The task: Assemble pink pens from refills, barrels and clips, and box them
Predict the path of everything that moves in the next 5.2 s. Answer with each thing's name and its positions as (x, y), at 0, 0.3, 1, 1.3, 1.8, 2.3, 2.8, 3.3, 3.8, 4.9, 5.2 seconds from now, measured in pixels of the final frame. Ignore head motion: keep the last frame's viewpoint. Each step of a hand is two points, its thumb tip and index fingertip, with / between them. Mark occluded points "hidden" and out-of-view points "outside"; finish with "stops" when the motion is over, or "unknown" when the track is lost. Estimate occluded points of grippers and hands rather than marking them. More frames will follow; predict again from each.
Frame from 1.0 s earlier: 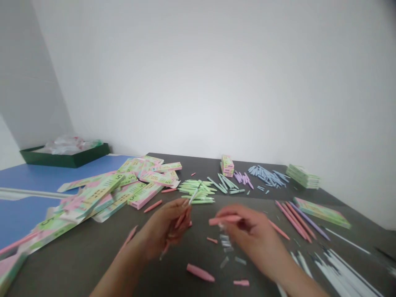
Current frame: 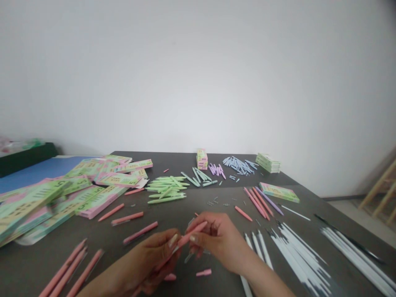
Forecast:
pink upper pen barrel with clear end: (158, 266) hidden hidden hidden hidden (165, 249) hidden hidden hidden (180, 262) (171, 270)
white pen refill: (176, 249) (181, 244) (191, 233) (189, 228) (176, 223) (181, 227) (192, 238) (191, 236) (187, 234) (189, 249) (185, 250)
pink tapered front pen barrel: (192, 233) (196, 229) (215, 212) (233, 215) hidden hidden hidden hidden hidden (204, 232) (198, 235)
tiny metal spring: hidden hidden hidden hidden hidden hidden (209, 219) (206, 221) (194, 226) hidden hidden
left hand: (179, 234)/(176, 259) (183, 242)/(177, 263) (185, 246)/(174, 266) (183, 243)/(175, 263) (169, 236)/(168, 256) (177, 236)/(172, 256) (188, 244)/(178, 269) (186, 245)/(177, 267) (182, 241)/(176, 265) (188, 243)/(184, 270) (187, 250)/(189, 260)
right hand: (191, 233)/(191, 233) (194, 228)/(193, 230) (219, 201)/(216, 209) (233, 191)/(230, 205) (230, 228)/(224, 228) (221, 229)/(220, 235) (214, 215)/(213, 216) (212, 215)/(211, 217) (211, 217)/(205, 207) (217, 214)/(200, 218) (201, 223)/(193, 231)

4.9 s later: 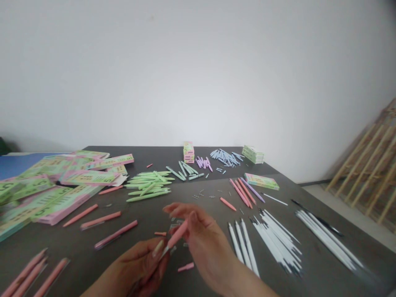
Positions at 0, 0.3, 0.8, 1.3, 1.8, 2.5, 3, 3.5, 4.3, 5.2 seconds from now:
pink upper pen barrel with clear end: (155, 266) (142, 277) (148, 266) (149, 265) (154, 258) (137, 226) (144, 243) (132, 225) (142, 239) (149, 232)
white pen refill: (166, 250) (161, 252) (161, 253) (162, 253) (162, 254) (181, 219) (179, 214) (178, 222) stops
pink tapered front pen barrel: (178, 233) (174, 236) (168, 250) (169, 248) hidden hidden hidden hidden hidden hidden
left hand: (164, 244)/(161, 273) (162, 253)/(166, 262) (163, 268)/(174, 241) (161, 268)/(171, 237) (157, 270)/(172, 231) (146, 225)/(154, 228) (148, 244)/(159, 239) (147, 260)/(156, 237) (146, 265)/(143, 243) (151, 246)/(145, 240)
right hand: (194, 211)/(176, 218) (177, 222)/(169, 231) (179, 244)/(175, 247) (178, 242)/(170, 247) (173, 254)/(165, 248) (196, 217)/(189, 226) (191, 214)/(186, 222) (189, 222)/(186, 229) stops

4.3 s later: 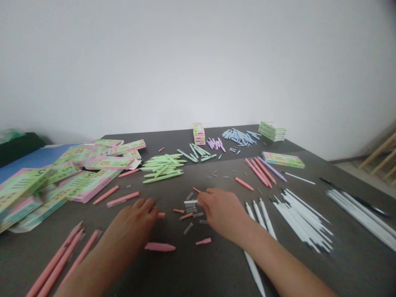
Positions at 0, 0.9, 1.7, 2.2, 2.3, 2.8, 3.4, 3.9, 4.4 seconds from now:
pink upper pen barrel with clear end: (158, 215) (164, 209) (182, 215) (177, 208) (174, 206) (172, 207) (181, 209) stops
white pen refill: (192, 202) (192, 201) (193, 200) (191, 191) (188, 190) (182, 197) (199, 177) (191, 184) (186, 189)
small orange-pink click plunger: (179, 211) (179, 211) (184, 206) (188, 203) (186, 201) (186, 205) (192, 193) (188, 197) (183, 207)
left hand: (165, 237)/(160, 219) (167, 222)/(162, 216) (179, 216)/(186, 217) (181, 208)/(182, 213) (183, 207)/(182, 212) (190, 212)/(189, 215) (194, 213)/(189, 221) (194, 216)/(191, 225) (187, 214)/(189, 220)
right hand: (205, 201)/(202, 207) (204, 201)/(202, 206) (203, 201)/(202, 208) (201, 194)/(196, 202) (195, 196)/(187, 202) (188, 202)/(182, 211) (196, 187)/(192, 192) (195, 192)/(189, 197) (200, 195)/(184, 195)

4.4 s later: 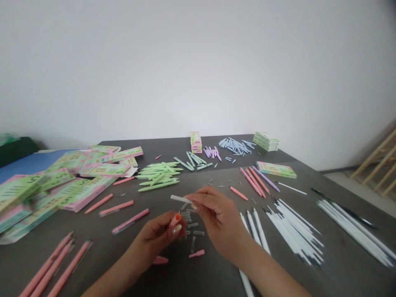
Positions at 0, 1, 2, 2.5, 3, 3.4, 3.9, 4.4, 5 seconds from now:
pink upper pen barrel with clear end: (175, 221) (171, 222) (170, 232) (162, 229) (160, 229) (161, 225) (161, 225) (155, 213) (122, 234)
white pen refill: (181, 199) (188, 212) hidden hidden hidden hidden hidden hidden hidden
pink tapered front pen barrel: hidden hidden (178, 229) (185, 223) (184, 224) (183, 216) (181, 218) (181, 225) (143, 278)
left hand: (182, 224)/(184, 231) (180, 227)/(184, 229) (175, 233)/(176, 240) (171, 229)/(171, 238) (170, 228)/(170, 239) (166, 225)/(166, 237) (164, 225)/(163, 235) (131, 204)/(141, 187) (133, 203)/(149, 200)
right hand: (194, 205)/(180, 205) (206, 209)/(197, 213) (189, 228)/(184, 230) (189, 217)/(185, 216) (191, 212)/(187, 214) (187, 217)/(187, 220) (187, 219)/(182, 220) (176, 217)/(175, 237) (137, 273)/(141, 292)

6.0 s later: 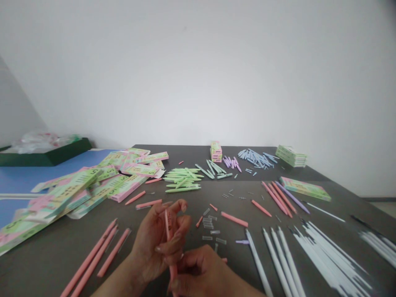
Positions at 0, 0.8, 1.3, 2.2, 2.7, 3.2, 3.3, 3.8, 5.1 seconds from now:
pink upper pen barrel with clear end: (168, 229) (176, 219) (136, 223) (103, 241) (108, 236) (115, 230) stops
pink tapered front pen barrel: (174, 276) (180, 265) (123, 287) (71, 282) (83, 270) (97, 256) (100, 253) stops
pink upper pen barrel with purplish clip: (163, 218) (163, 218) (163, 218) (163, 218) (163, 218) (165, 213) (167, 215) (182, 209) hidden
left hand: (173, 203)/(184, 209) (173, 199)/(181, 213) (150, 195)/(147, 206) (108, 223)/(104, 218) (152, 225)/(155, 220) (164, 214)/(165, 215) (163, 217)/(167, 216) (184, 208)/(183, 212) (198, 216)/(198, 222)
right hand: (167, 289)/(173, 296) (176, 262)/(183, 269) (176, 273)/(183, 257) (230, 203)/(227, 193) (234, 200)/(233, 205) (242, 196)/(238, 199) (241, 197)/(237, 200) (235, 205)/(230, 208) (208, 241)/(208, 234)

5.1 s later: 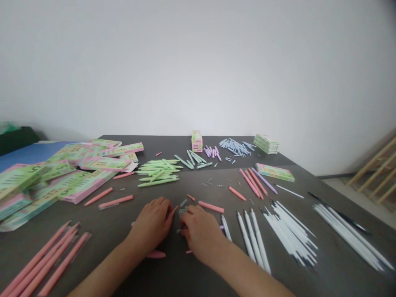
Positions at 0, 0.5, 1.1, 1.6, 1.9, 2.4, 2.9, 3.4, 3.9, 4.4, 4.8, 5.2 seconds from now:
small orange-pink click plunger: hidden (173, 205) (178, 214) (171, 214) (172, 215) (172, 217) (173, 219) (171, 220) (172, 216) (172, 218) (169, 224) (170, 225)
small clear plastic sleeve: hidden (182, 204) (183, 209) (180, 212) (175, 215) (175, 217) (175, 220) (174, 220) (175, 216) (175, 217) (174, 220) (173, 224)
left hand: (173, 211)/(172, 216) (175, 210)/(177, 210) (176, 218)/(182, 221) (172, 211)/(168, 218) (172, 210)/(166, 213) (169, 213)/(164, 220) (169, 211)/(164, 219) (170, 212)/(164, 218) (170, 211)/(165, 217) (169, 212)/(166, 231) (164, 219)/(166, 233) (164, 222)/(163, 241)
right hand: (182, 234)/(183, 228) (190, 204)/(183, 205) (192, 208)/(182, 209) (187, 210)/(183, 213) (182, 217)/(175, 219) (177, 217)/(175, 224) (178, 216)/(177, 228) (178, 215)/(181, 238) (177, 218)/(169, 220) (182, 221)/(168, 217) (180, 226)/(165, 221) (176, 227)/(173, 224)

